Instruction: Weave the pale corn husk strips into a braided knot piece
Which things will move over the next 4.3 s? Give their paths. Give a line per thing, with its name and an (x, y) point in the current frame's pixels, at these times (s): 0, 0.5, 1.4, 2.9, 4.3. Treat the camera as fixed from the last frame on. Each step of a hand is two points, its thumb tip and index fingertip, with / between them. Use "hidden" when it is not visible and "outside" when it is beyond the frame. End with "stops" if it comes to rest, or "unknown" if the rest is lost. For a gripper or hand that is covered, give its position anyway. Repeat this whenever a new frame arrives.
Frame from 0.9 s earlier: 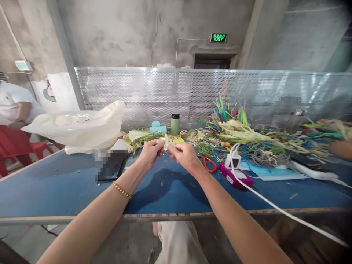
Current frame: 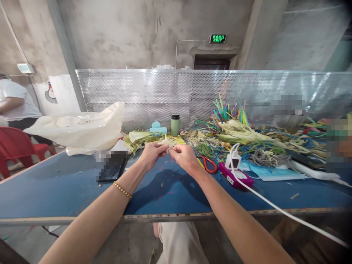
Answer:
left hand: (172, 145)/(167, 150) (174, 148)/(170, 155) (178, 154)/(173, 161) (174, 148)/(170, 151) (176, 150)/(173, 154)
right hand: (169, 150)/(172, 157) (175, 142)/(176, 148) (172, 145)/(174, 150) (172, 146)/(174, 150) (172, 145)/(177, 152)

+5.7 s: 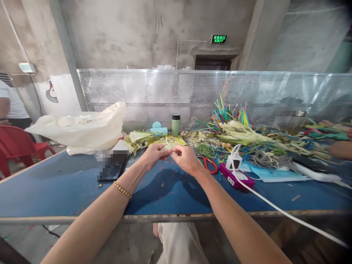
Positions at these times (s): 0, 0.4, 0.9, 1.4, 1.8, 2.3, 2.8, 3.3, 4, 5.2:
pale corn husk knot piece: (169, 148) (169, 147) (173, 148) (171, 148) (172, 148) (173, 152) (173, 153) (175, 152) stops
left hand: (175, 151)/(172, 154) (173, 146)/(168, 152) (177, 150)/(174, 154) (177, 148)/(171, 155) (176, 148)/(171, 153) (176, 149)/(172, 156) (178, 155)/(173, 157) (179, 155)/(176, 156) (176, 152)/(174, 153) (171, 150)/(166, 149)
right hand: (174, 153)/(175, 158) (175, 153)/(176, 157) (174, 144)/(178, 150) (176, 145)/(179, 152) (178, 144)/(182, 152) (173, 145)/(177, 151) (174, 146)/(177, 151) (175, 144)/(176, 148) (173, 145)/(176, 152) (173, 147)/(175, 151)

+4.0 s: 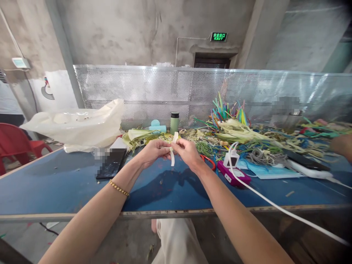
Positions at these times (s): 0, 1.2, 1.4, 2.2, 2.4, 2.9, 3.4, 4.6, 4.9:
pale corn husk knot piece: (172, 149) (173, 147) (174, 147) (171, 148) (171, 150) (172, 151) (170, 146) (168, 143) (168, 143)
left hand: (175, 150)/(173, 150) (169, 148)/(165, 146) (171, 146)/(168, 145) (176, 149)/(172, 151) (177, 151)/(172, 153) (177, 152)/(173, 154) (174, 149)/(172, 147) (171, 145)/(170, 145) (169, 145)/(169, 144)

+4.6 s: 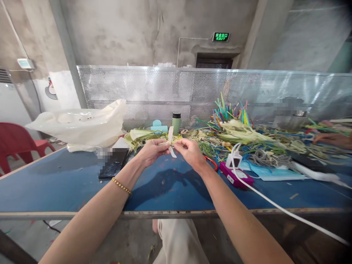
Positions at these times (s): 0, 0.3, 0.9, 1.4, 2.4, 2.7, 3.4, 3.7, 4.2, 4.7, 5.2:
pale corn husk knot piece: (171, 144) (170, 143) (170, 143) (169, 142) (175, 148) (174, 148) (175, 147) (175, 149) stops
left hand: (173, 145)/(173, 146) (172, 145)/(172, 144) (175, 145)/(172, 149) (173, 144)/(170, 148) (176, 147)/(172, 147) (172, 147)/(171, 149) (168, 145)/(169, 148) (172, 147)/(171, 149) (176, 151)/(176, 153) stops
right hand: (176, 143)/(176, 147) (175, 144)/(178, 152) (172, 148)/(176, 155) (172, 148)/(177, 156) (174, 147)/(175, 150) (173, 147)/(174, 151) (175, 147)/(177, 149) stops

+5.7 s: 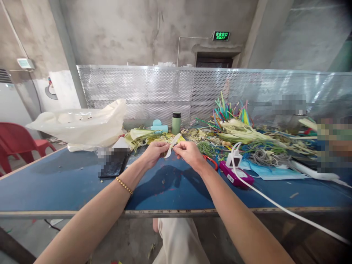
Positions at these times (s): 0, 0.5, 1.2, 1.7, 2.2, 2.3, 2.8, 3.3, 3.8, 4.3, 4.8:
right hand: (173, 149)/(174, 152) (173, 149)/(174, 153) (174, 148)/(175, 152) (174, 148)/(174, 152) (171, 148)/(173, 152) (171, 148)/(173, 153) (171, 148)/(173, 153) (172, 147)/(175, 152) (171, 148)/(174, 153) (178, 140)/(179, 146) (173, 145)/(175, 148)

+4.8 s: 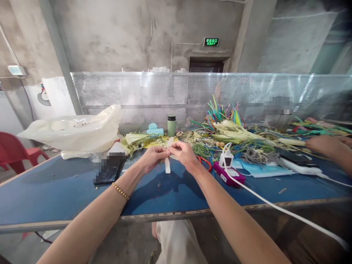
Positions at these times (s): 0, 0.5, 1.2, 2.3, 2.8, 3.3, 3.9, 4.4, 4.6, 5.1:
left hand: (172, 153)/(169, 156) (174, 157)/(169, 159) (170, 151)/(167, 155) (163, 147)/(163, 151) (169, 152)/(169, 149) (171, 152)/(168, 154) (171, 149)/(168, 154) (168, 150)/(167, 151) (166, 151)/(166, 152) (163, 153)/(165, 154)

